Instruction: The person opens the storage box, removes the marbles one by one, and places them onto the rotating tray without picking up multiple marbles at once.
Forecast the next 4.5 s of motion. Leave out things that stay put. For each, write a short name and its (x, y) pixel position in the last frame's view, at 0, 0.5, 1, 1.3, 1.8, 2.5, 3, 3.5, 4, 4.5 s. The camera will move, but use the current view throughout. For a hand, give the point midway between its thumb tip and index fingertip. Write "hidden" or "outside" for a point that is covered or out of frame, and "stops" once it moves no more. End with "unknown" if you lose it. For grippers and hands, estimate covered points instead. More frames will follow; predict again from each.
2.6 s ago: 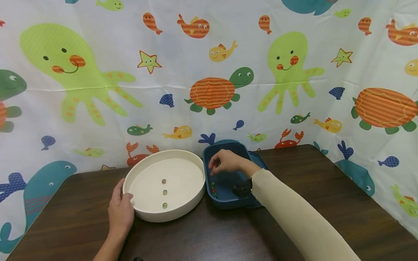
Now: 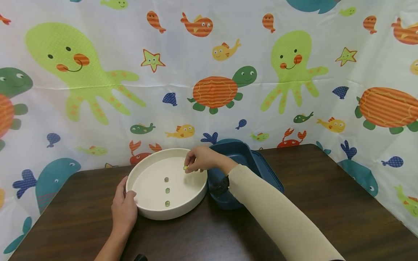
yellow-green glass marble: (185, 168) (177, 178) (177, 185) stops
red glass marble: (216, 189) (216, 189) (216, 189) (216, 189) (216, 189) (216, 189) (217, 185) (217, 176) (214, 170) (196, 172)
right hand: (175, 169) (166, 179) (167, 185) (168, 181) (193, 175) (204, 184) (204, 184) (204, 175) (199, 172) (183, 173)

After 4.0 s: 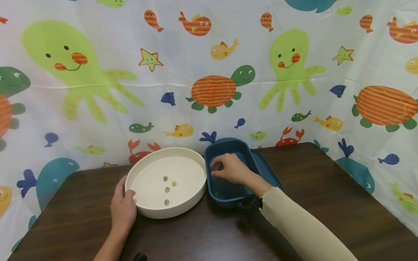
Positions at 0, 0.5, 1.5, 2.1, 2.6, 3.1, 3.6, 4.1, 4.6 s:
red glass marble: (213, 169) (195, 171) (172, 191) (173, 193) stops
right hand: (198, 171) (182, 172) (160, 192) (162, 196) (171, 179) (199, 173) (202, 182) (203, 185) (203, 187)

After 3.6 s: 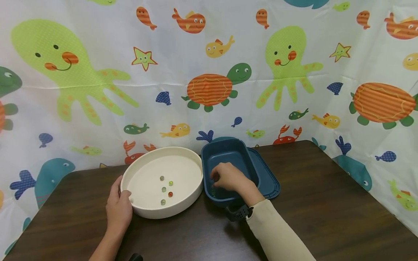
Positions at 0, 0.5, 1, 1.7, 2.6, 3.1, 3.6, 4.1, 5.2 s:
clear greenish glass marble: hidden hidden (214, 189) (214, 182) (183, 171) (167, 170) (165, 172) (167, 176) (167, 178)
right hand: (199, 182) (199, 185) (200, 187) (200, 180) (171, 172) (157, 171) (157, 170) (158, 175) (167, 156)

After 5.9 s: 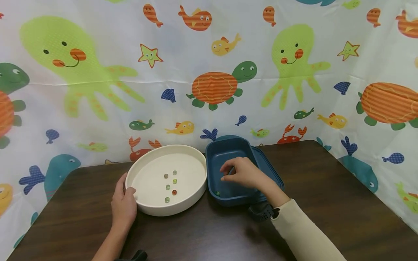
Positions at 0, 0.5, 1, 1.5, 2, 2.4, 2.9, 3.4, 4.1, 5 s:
green glass marble: (218, 193) (218, 193) (217, 191) (217, 188) (217, 185) (206, 175) (181, 165) (174, 169) (173, 173) (162, 180)
right hand: (208, 174) (204, 184) (203, 187) (203, 190) (203, 182) (194, 175) (172, 166) (166, 169) (165, 172) (191, 171)

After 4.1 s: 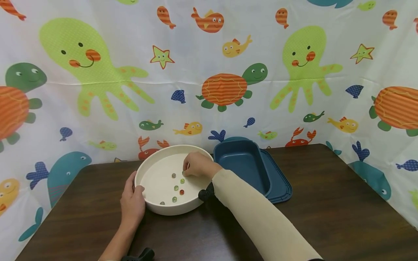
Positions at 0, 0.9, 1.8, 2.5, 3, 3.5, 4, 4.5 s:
green glass marble: (184, 173) (167, 194) stops
right hand: (173, 172) (199, 172) (212, 191) (214, 179) (218, 178) (220, 195) (216, 192) (216, 193)

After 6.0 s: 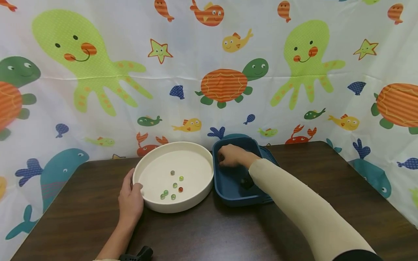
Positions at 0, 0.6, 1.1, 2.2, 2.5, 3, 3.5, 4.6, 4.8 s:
clear greyish glass marble: hidden hidden (221, 163) (192, 157) (182, 162) (177, 168) (178, 173) (175, 169) (175, 169)
right hand: (206, 163) (207, 162) (208, 163) (179, 158) (171, 163) (166, 167) (166, 171) (215, 189) (213, 191)

